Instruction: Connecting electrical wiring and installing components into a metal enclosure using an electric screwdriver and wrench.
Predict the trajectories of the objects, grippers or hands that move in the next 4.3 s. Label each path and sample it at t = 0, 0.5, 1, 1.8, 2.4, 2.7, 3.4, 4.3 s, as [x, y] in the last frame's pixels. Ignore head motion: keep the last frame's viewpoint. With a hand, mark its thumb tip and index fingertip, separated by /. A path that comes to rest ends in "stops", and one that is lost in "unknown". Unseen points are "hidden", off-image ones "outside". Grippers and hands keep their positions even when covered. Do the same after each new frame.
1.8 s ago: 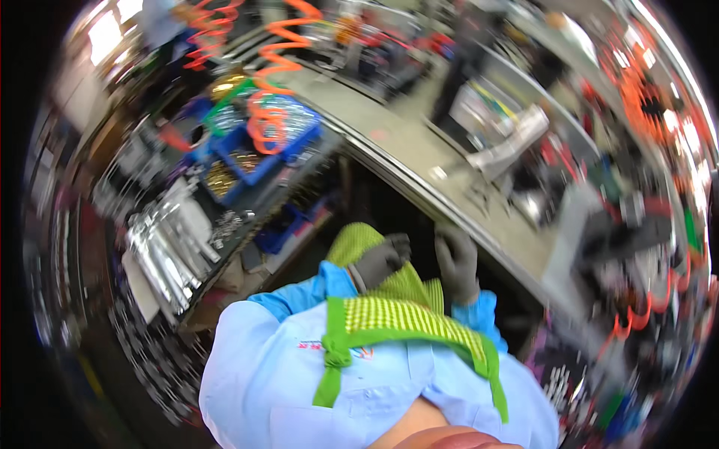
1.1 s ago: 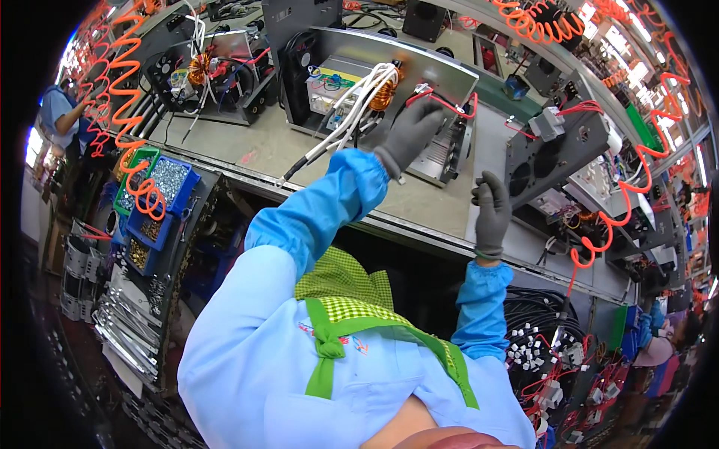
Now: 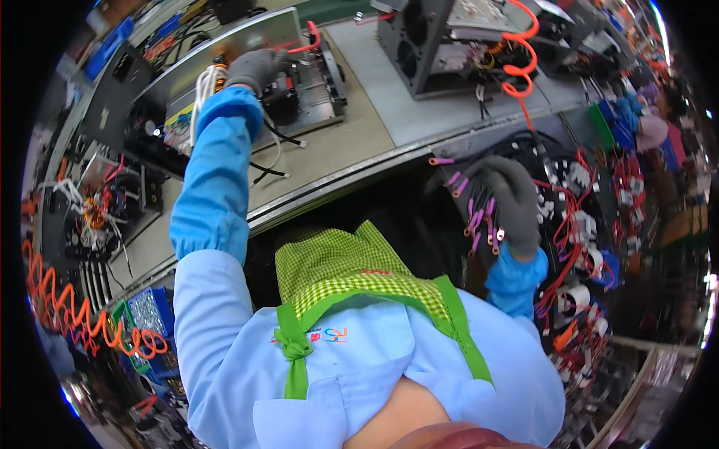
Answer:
thin black wire: hidden hidden hidden hidden hidden hidden [98, 385] [243, 139]
left hand: [284, 51]/[273, 60] [281, 64]/[272, 60] [292, 209]/[287, 200] [193, 409]/[195, 418] [193, 407]/[205, 412] [185, 418]/[190, 418] [107, 390]/[107, 380] [300, 110]/[301, 103]
right hand: [497, 174]/[492, 161] [563, 201]/[560, 188] [380, 206]/[375, 202] [167, 355]/[163, 348] [179, 358]/[171, 348] [208, 327]/[199, 303] [201, 333]/[178, 313] [340, 102]/[329, 91]

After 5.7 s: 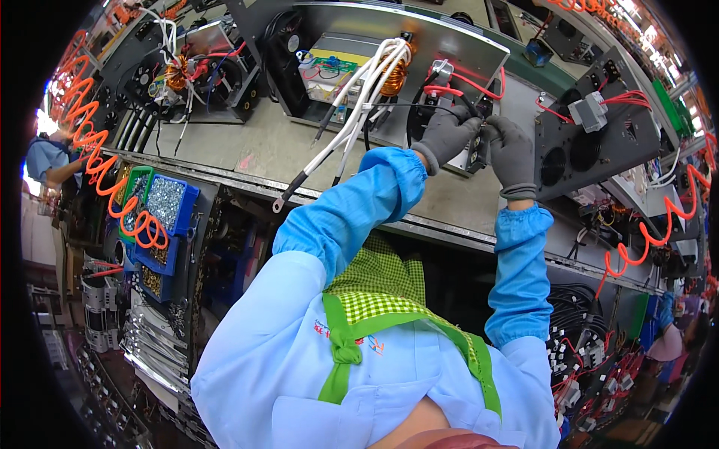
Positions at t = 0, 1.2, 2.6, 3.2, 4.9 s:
thin black wire: [418, 106] hidden hidden [409, 130] hidden
left hand: [476, 122]/[477, 118] [466, 98]/[463, 87] [458, 96]/[455, 77] [445, 151]/[447, 147] [450, 111]/[457, 102]
right hand: [492, 127]/[491, 121] [495, 115]/[486, 114] [463, 110]/[450, 115] [467, 116]/[456, 115] [474, 109]/[463, 104]

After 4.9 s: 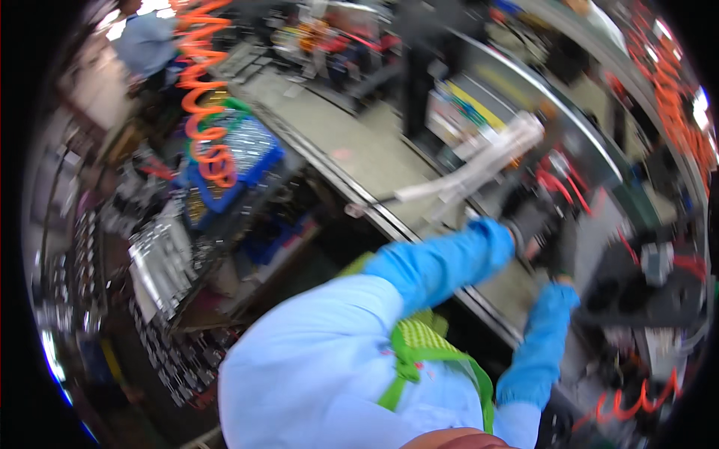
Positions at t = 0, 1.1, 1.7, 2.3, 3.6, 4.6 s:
left hand: [549, 207]/[559, 202] [564, 211]/[564, 213] [564, 211]/[570, 205] [564, 208]/[569, 199] [566, 210]/[571, 199] [538, 236]/[549, 225]
right hand: [568, 215]/[561, 204] [572, 220]/[565, 209] [574, 221]/[565, 211] [573, 219]/[564, 206] [573, 221]/[565, 209] [582, 225]/[580, 218]

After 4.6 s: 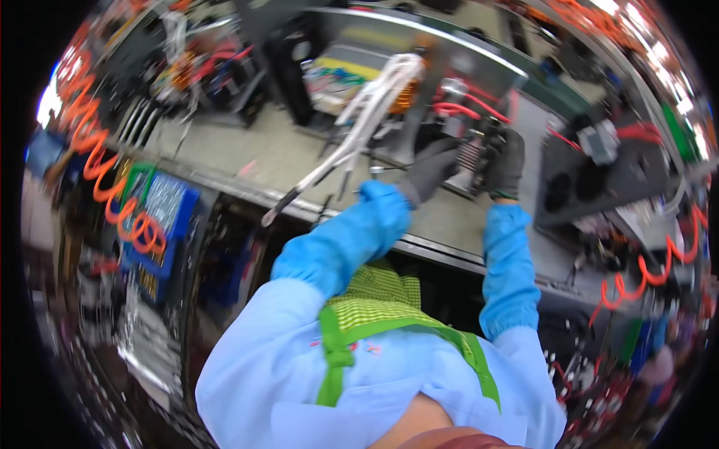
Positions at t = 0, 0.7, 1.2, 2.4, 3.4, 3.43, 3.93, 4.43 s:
pneumatic screwdriver: hidden hidden [585, 379] hidden [561, 294] [563, 286] [544, 229] [541, 226]
left hand: [468, 168]/[475, 153] [465, 135]/[484, 125] [441, 127]/[474, 105] [580, 392]/[632, 348] [484, 186]/[526, 163] [475, 168]/[514, 146] [456, 130]/[465, 128] [460, 130]/[465, 125]
right hand: [511, 141]/[507, 135] [490, 158]/[496, 154] [578, 350]/[593, 350] unknown

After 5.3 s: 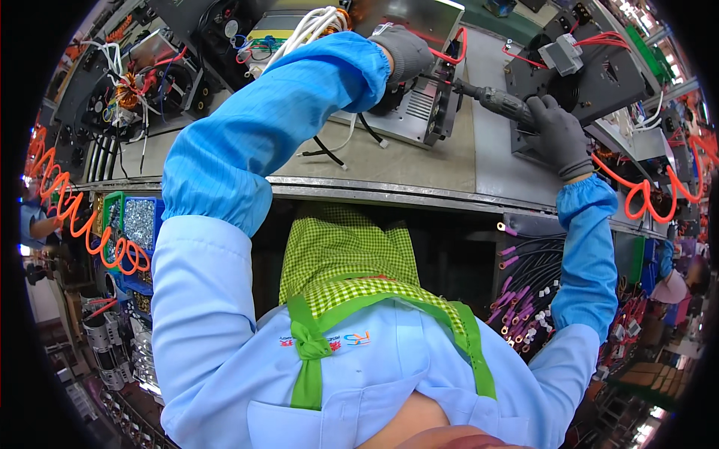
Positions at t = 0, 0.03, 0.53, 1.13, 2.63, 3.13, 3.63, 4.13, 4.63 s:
pneumatic screwdriver: [507, 106] [507, 106] [525, 125] [529, 170] [539, 175] stops
left hand: [403, 64]/[408, 62] [405, 64]/[409, 62] [402, 65]/[412, 60] [410, 39]/[405, 34] [513, 252]/[527, 242] [492, 247]/[498, 240] [505, 254]/[512, 247] [515, 260]/[524, 253] [550, 262]/[566, 245]
right hand: [530, 131]/[533, 108] [530, 132]/[533, 108] [537, 153]/[549, 132] [536, 186]/[545, 171] [582, 302]/[585, 307] [598, 321]/[598, 318] [645, 390]/[646, 391] unknown

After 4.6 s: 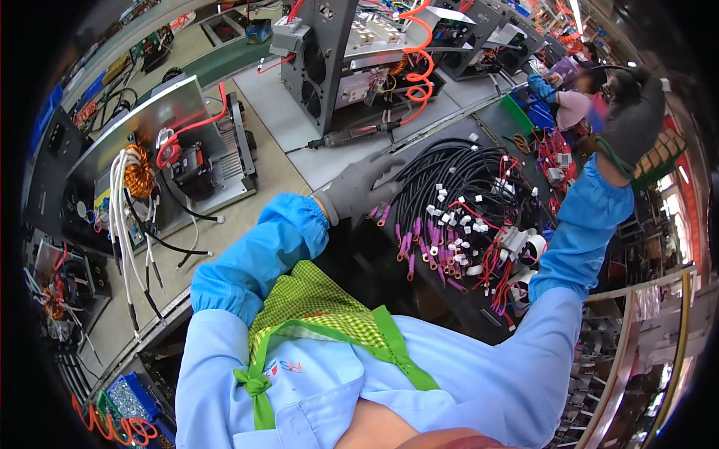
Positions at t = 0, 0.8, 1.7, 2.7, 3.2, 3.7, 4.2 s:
small black square component with lead: [631, 81] [471, 120] [274, 210] [280, 233] hidden hidden hidden
thick black cable with purple-sleeved lug: hidden hidden [361, 169] [355, 194] [261, 244] [301, 207] [299, 211]
left hand: [398, 188]/[402, 163] [292, 265]/[289, 250] [292, 224]/[269, 195] [293, 251]/[279, 215] [243, 283]/[215, 243] unknown
right hand: [641, 80]/[634, 66] [502, 116]/[470, 110] [384, 170]/[383, 161] [290, 240]/[292, 230] [217, 267]/[201, 204] [239, 198]/[245, 182] [252, 201]/[254, 198]

